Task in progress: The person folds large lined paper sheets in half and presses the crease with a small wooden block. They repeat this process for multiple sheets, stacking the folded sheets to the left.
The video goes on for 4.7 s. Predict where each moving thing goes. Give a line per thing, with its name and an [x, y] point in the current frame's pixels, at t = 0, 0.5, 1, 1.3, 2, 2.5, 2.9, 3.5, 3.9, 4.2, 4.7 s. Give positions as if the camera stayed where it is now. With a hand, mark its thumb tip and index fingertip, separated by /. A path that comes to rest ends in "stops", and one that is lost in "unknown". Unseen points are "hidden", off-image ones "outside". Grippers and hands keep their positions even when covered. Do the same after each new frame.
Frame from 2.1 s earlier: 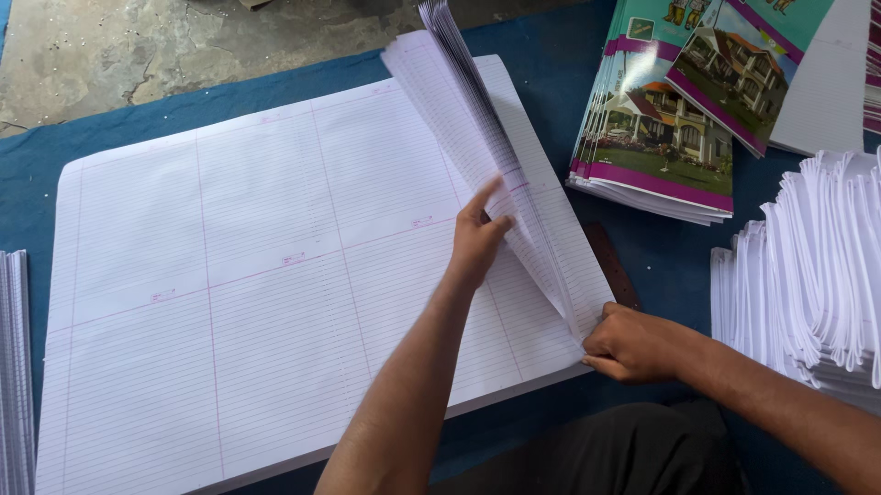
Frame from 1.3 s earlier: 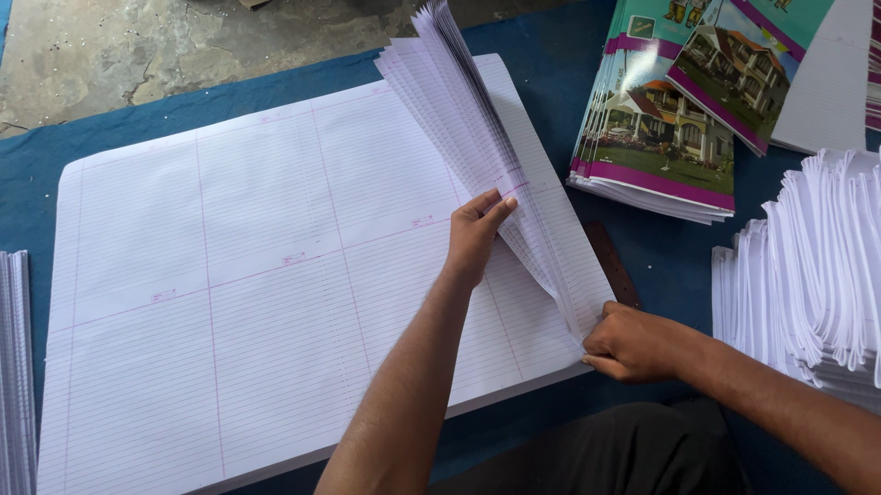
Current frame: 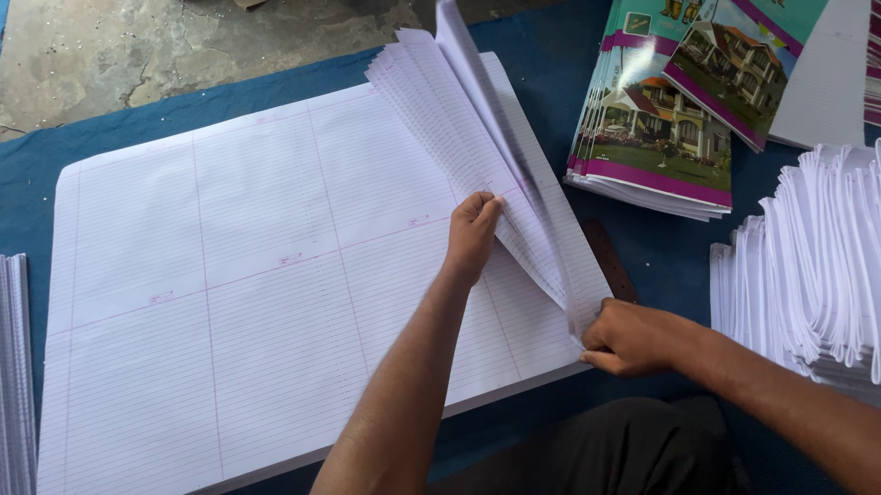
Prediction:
bunch of large lined paper sheets: [324, 254] [325, 254] [336, 253] [339, 253] [321, 259] [292, 277] [300, 274] [260, 283] [218, 289] [204, 294] [199, 297]
left hand: [500, 198]/[508, 210] [493, 197]/[497, 213] [481, 185]/[452, 171] [486, 185]/[469, 178] [503, 184]/[501, 206] [413, 228]/[415, 239] [317, 265]/[315, 269] [182, 315]/[177, 319] [99, 334]/[94, 336] [73, 349]/[69, 354] [67, 352]/[61, 359]
right hand: [586, 362]/[617, 368] [534, 241]/[549, 241] [547, 179]/[537, 200] [572, 204]/[566, 214] [517, 210]/[530, 219] [406, 248]/[424, 256] [372, 269]/[384, 251] [343, 283]/[366, 218] [307, 292]/[330, 224] [292, 300]/[312, 232] [286, 286]/[304, 233]

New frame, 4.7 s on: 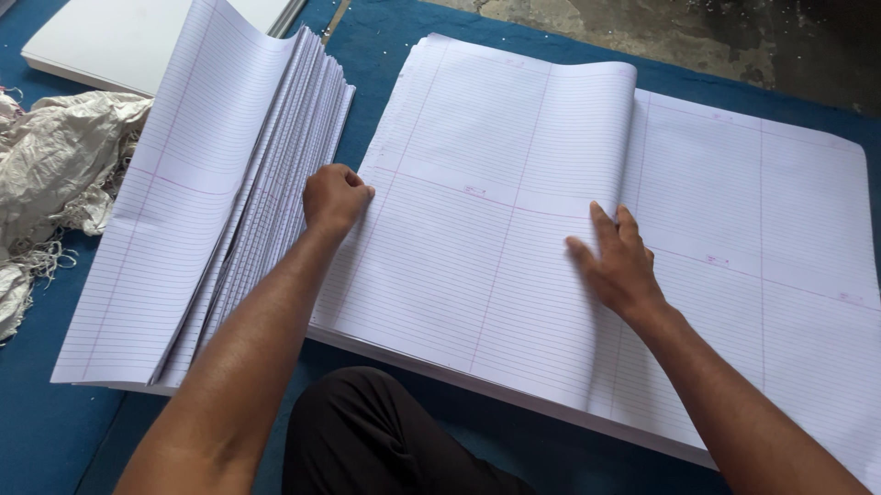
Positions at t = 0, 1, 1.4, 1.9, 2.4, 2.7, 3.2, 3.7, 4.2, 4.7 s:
small dark wooden block: outside outside outside outside outside outside outside outside outside [783, 319]
left hand: [371, 190]/[362, 192] [362, 188]/[360, 185] [359, 189]/[358, 186] [513, 252]/[497, 184] [526, 274]/[517, 202] [524, 271]/[529, 192] [515, 274]/[531, 201] stops
right hand: [568, 241]/[598, 204] [581, 225]/[607, 193] [567, 232]/[588, 200] [565, 232]/[580, 203] [594, 231]/[592, 211] [669, 278]/[667, 259] [842, 339]/[835, 339] [850, 428]/[865, 437] outside [723, 311]/[715, 299]

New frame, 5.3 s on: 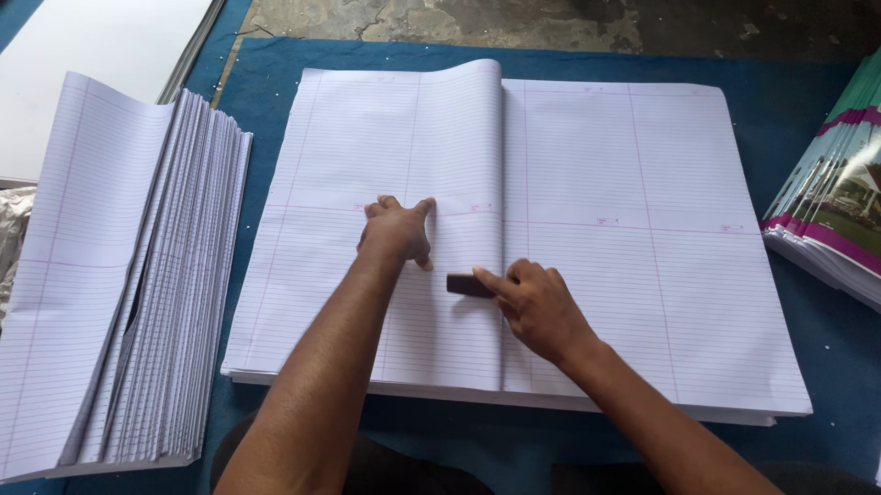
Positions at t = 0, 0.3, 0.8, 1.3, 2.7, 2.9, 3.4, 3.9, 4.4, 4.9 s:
small dark wooden block: [485, 287] [501, 286] [510, 214] [512, 141] [509, 135] [506, 161] [498, 227] [503, 301] [512, 355] [521, 334]
left hand: [431, 269]/[431, 198] [431, 269]/[431, 199] [433, 269]/[433, 200] [428, 269]/[431, 201] [428, 272]/[431, 201] [427, 270]/[429, 197] [426, 271]/[410, 203] [426, 275]/[411, 211] unknown
right hand: [496, 300]/[476, 274] [513, 300]/[496, 272] [515, 227]/[506, 197] [516, 155]/[516, 128] [514, 152]/[512, 123] [511, 177]/[506, 148] [505, 242]/[493, 215] [514, 310]/[488, 288] [523, 357]/[494, 342] [528, 344]/[501, 320]

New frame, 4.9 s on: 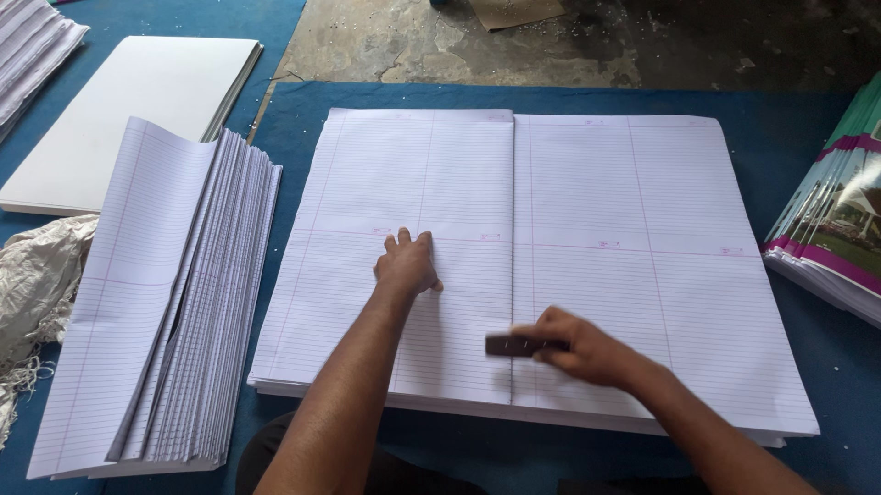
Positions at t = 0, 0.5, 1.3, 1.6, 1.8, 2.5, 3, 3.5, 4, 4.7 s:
bunch of large lined paper sheets: [402, 243] [402, 241] [403, 238] [406, 239] [409, 238] [478, 235] [529, 242] [496, 236] [489, 237] [474, 234]
small dark wooden block: [527, 345] [695, 253] [718, 279] stops
left hand: [441, 289]/[427, 235] [440, 289]/[427, 233] [444, 286]/[427, 247] [440, 270]/[425, 248] [424, 255]/[410, 241] [368, 254]/[345, 243] [417, 250]/[411, 247] [418, 252]/[413, 245] [414, 252]/[413, 243] [425, 252]/[413, 243]
right hand: [536, 357]/[511, 334] [688, 264]/[705, 242] [573, 251]/[589, 238] [512, 244]/[536, 237] [505, 235]/[510, 253] [578, 227]/[579, 245] [618, 222]/[623, 230] [562, 235]/[565, 211] [504, 245]/[534, 206] [465, 246]/[493, 212]

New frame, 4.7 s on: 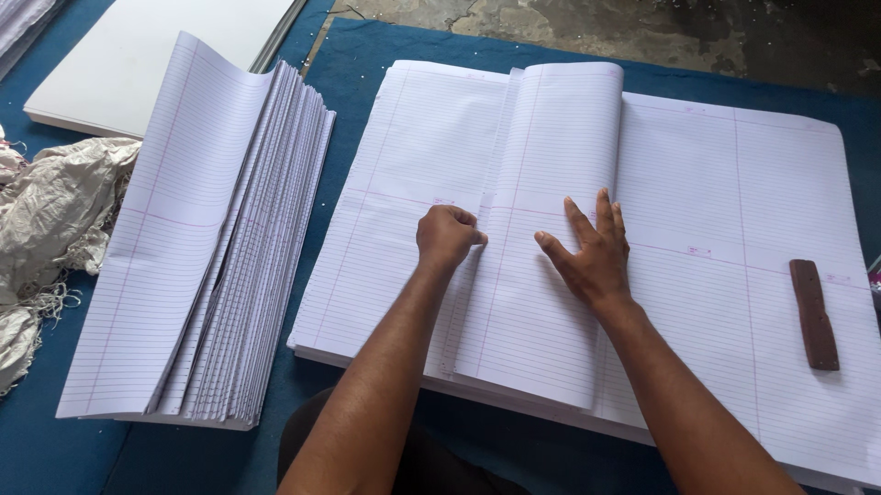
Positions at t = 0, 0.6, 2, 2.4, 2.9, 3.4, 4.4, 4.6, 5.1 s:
small dark wooden block: [814, 315] [814, 315] [814, 315] [814, 315] [814, 315] [811, 320] [718, 271] [651, 251] [591, 270]
left hand: [486, 239]/[473, 226] [474, 237]/[475, 227] [483, 227]/[471, 229] [475, 231]/[472, 232] [483, 220]/[485, 216] [492, 232]/[497, 221] [518, 280]/[530, 197] stops
right hand: [536, 240]/[567, 205] [524, 241]/[557, 205] [547, 241]/[577, 205] [546, 242]/[575, 207] [563, 236]/[589, 203] [722, 273]/[750, 246] [710, 284]/[714, 281] [652, 256]/[642, 242] [591, 282]/[574, 254]

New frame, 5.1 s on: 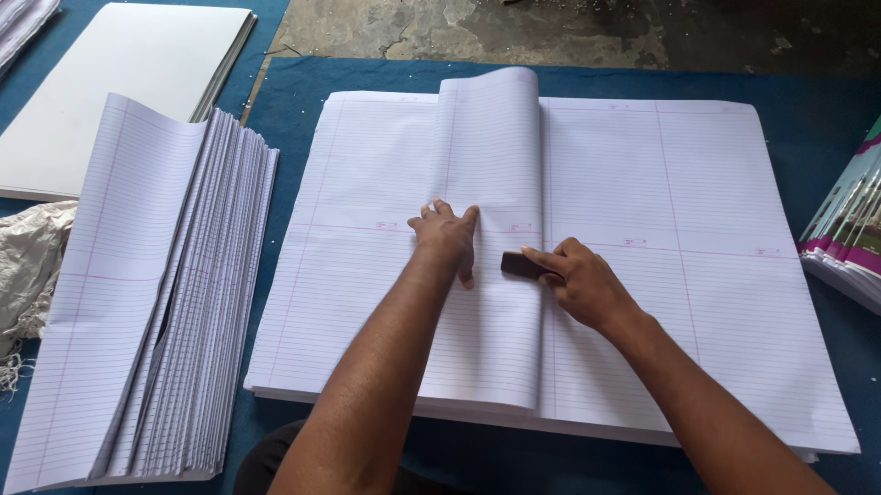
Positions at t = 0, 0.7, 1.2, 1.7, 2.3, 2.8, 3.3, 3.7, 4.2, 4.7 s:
small dark wooden block: [537, 269] [536, 210] [533, 165] [533, 121] [537, 89] [540, 105] [550, 154] [550, 202] [540, 257] [543, 324]
left hand: [472, 288]/[475, 203] [468, 288]/[477, 199] [464, 286]/[475, 201] [462, 286]/[475, 199] [460, 284]/[474, 200] [462, 289]/[476, 202] [461, 284]/[475, 199] [464, 290]/[463, 213] [460, 286]/[450, 239] [460, 285]/[450, 244]
right hand: [542, 280]/[523, 255] [542, 227]/[530, 198] [537, 184]/[533, 156] [541, 139]/[543, 112] [545, 110]/[553, 85] [549, 128]/[553, 99] [558, 174]/[551, 144] [549, 216]/[539, 187] [543, 266]/[525, 235] [549, 324]/[520, 295]

